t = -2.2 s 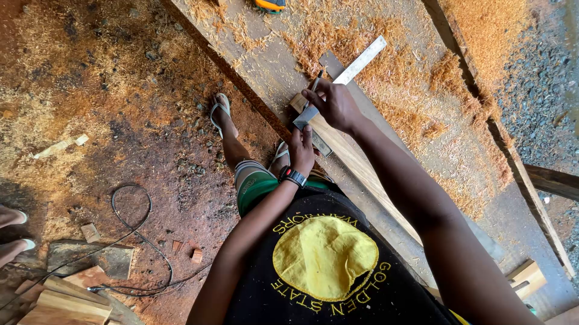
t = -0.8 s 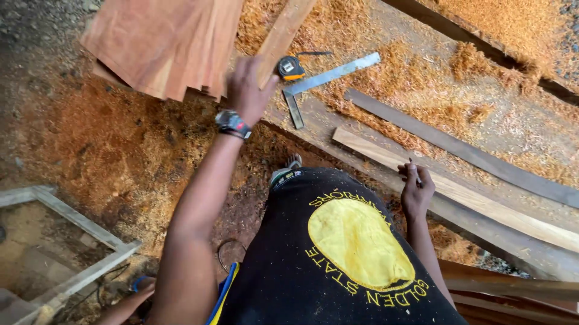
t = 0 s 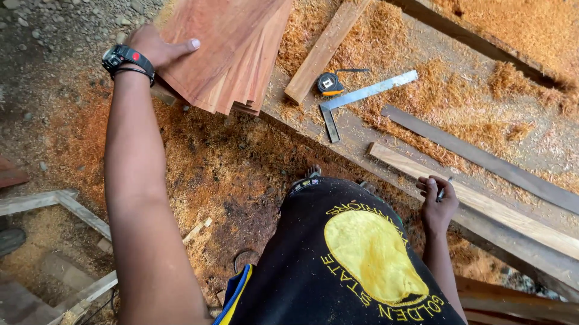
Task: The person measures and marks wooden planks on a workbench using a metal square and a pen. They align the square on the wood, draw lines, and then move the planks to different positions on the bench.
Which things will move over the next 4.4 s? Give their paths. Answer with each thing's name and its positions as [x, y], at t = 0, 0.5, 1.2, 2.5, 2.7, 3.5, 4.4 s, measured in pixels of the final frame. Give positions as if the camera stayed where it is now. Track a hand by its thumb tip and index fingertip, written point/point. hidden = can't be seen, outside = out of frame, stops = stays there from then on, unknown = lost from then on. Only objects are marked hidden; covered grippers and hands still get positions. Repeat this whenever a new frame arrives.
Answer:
pen: [444, 188] [408, 165] hidden [438, 104] hidden hidden [420, 148]
reddish-brown wooden plank: [217, 43] [214, 40] [266, 52] [346, 55] stops
tan wooden plank: hidden hidden [186, 58] [334, 43] [395, 70] [343, 40] [343, 40]
pink streaked wooden plank: hidden hidden hidden [249, 4] [249, 4] [249, 4] [229, 51]
left hand: [201, 43]/[155, 34] [229, 70]/[168, 17] [177, 86]/[175, 100] [224, 27]/[227, 25] [289, 64]/[292, 65] [199, 75]/[176, 77] [211, 75]/[220, 89]
right hand: [431, 177]/[427, 176] [397, 151]/[390, 153] [288, 74]/[292, 68] [454, 80]/[428, 79] [470, 119]/[450, 113] [441, 167]/[436, 164] [404, 146]/[401, 143]

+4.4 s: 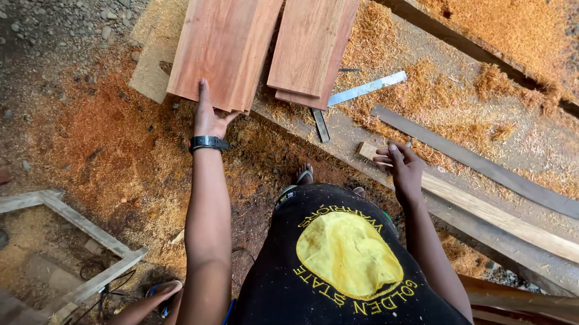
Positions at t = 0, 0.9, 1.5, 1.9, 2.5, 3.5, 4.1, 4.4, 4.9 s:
pen: [407, 146] [426, 127] [437, 135] [444, 141] [442, 165] [431, 175] [401, 153] [470, 136] [510, 195]
pink streaked wooden plank: [215, 47] [259, 79] [305, 29] [294, 41] stops
red-grained wooden plank: hidden [228, 28] [228, 28] [226, 38] [215, 40] [166, 10] [192, 45] [208, 67] [208, 67]
light orange wooden plank: hidden hidden [262, 27] [262, 27] [262, 27] [262, 27] [374, 21] [491, 16] [432, 153]
left hand: [199, 72]/[208, 85] [243, 128]/[243, 127] [298, 82]/[303, 93] [253, 92]/[209, 64] [203, 67]/[188, 77] [157, 45]/[159, 69] unknown
right hand: [392, 144]/[389, 141] [408, 131]/[403, 127] [424, 135]/[419, 130] [425, 143]/[421, 138] [425, 163]/[421, 160] [409, 171]/[411, 167] [362, 167]/[389, 138] [444, 130]/[455, 116] [475, 190]/[483, 181]

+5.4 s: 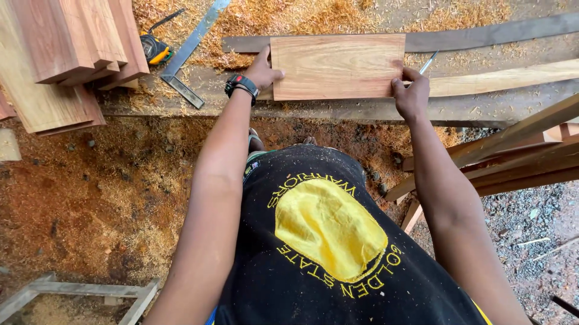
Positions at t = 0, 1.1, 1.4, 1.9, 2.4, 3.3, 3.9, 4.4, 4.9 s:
pen: [426, 65] [416, 64] [413, 69] [410, 74] [420, 67] [410, 68] stops
light orange wooden plank: [337, 67] [331, 59] [331, 61] [330, 62] [326, 61] stops
left hand: [285, 73]/[281, 52] [275, 73]/[267, 41] [275, 74]/[266, 43] [274, 75]/[268, 43] [272, 73]/[269, 44] [269, 71]/[265, 41] stops
right hand: [393, 78]/[396, 65] [383, 92]/[394, 65] [383, 94]/[390, 69] [383, 94]/[389, 73] [388, 92]/[395, 69] [384, 90]/[387, 68] stops

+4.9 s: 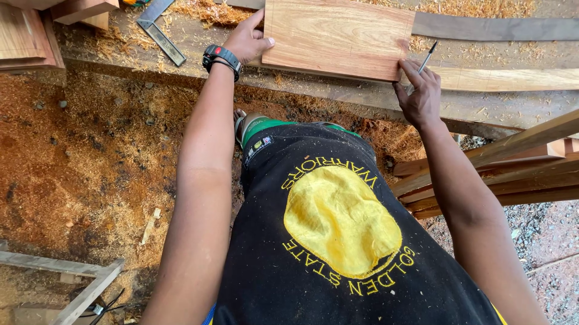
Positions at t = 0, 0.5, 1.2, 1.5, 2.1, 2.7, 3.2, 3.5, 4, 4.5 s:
metal try square: [155, 11] [155, 11] [155, 11] [155, 11] [155, 11] outside [316, 64] [315, 72] stops
pen: [426, 60] [424, 59] [402, 60] [386, 79] [335, 86] [435, 113] [397, 78] [405, 76] [407, 69] [408, 70]
light orange wooden plank: [337, 39] [336, 39] outside outside [3, 66] stops
left hand: [273, 42]/[275, 6] [273, 40]/[272, 3] outside outside [164, 45]/[143, 60] [149, 29]/[162, 39] [280, 83]/[285, 88] [284, 82]/[290, 88] stops
right hand: [395, 83]/[399, 57] [393, 81]/[398, 56] [369, 52]/[397, 30] [340, 76]/[387, 50] [321, 90]/[318, 83] [416, 103]/[415, 93] [367, 98]/[371, 80] [375, 95]/[377, 82] stops

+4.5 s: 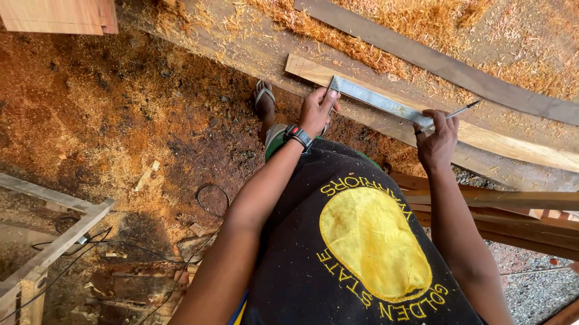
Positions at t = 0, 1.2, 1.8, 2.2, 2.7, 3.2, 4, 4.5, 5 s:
metal try square: [375, 99] [375, 99] [363, 96] [360, 96] [359, 95] [358, 95] [416, 89] stops
pen: [455, 113] [457, 114] [464, 149] [449, 152] [438, 145] [435, 144] [453, 162] [439, 174] [448, 155]
left hand: [334, 90]/[340, 95] [335, 89]/[342, 94] [326, 90]/[329, 92] [324, 88]/[326, 93] [323, 87]/[325, 92] [323, 88]/[325, 92] [399, 130]/[415, 126] [387, 126]/[415, 116] [393, 126]/[415, 116]
right hand: [416, 124]/[424, 111] [417, 122]/[426, 111] [470, 143]/[465, 133] [445, 138]/[447, 136] [435, 132]/[435, 130] [433, 131]/[432, 131] [454, 149]/[456, 145] [439, 162]/[439, 160] [449, 147]/[448, 143]

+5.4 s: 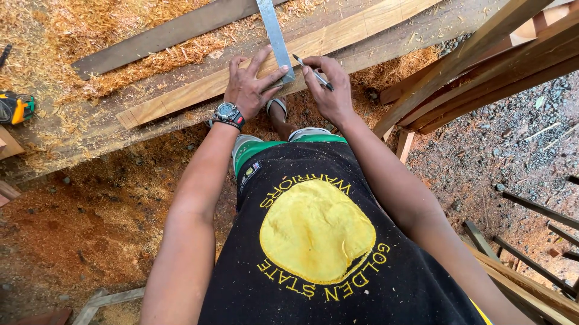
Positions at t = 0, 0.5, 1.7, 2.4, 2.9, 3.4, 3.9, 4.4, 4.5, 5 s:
metal try square: [274, 34] [274, 35] [241, 75] [249, 79] stops
pen: [313, 73] [308, 72] [331, 41] [339, 48] [362, 53] [351, 72] [345, 71] stops
left hand: [280, 88]/[288, 67] [279, 88]/[288, 67] [212, 88]/[206, 99] [219, 87]/[204, 110] [221, 88]/[203, 100] [215, 92]/[211, 100] [212, 91]/[207, 99] [214, 89]/[210, 98] stops
right hand: [306, 68]/[303, 64] [300, 71]/[297, 64] [317, 57]/[312, 44] [326, 53]/[320, 45] [361, 45]/[348, 34] [340, 64]/[340, 58] [335, 67]/[334, 62] stops

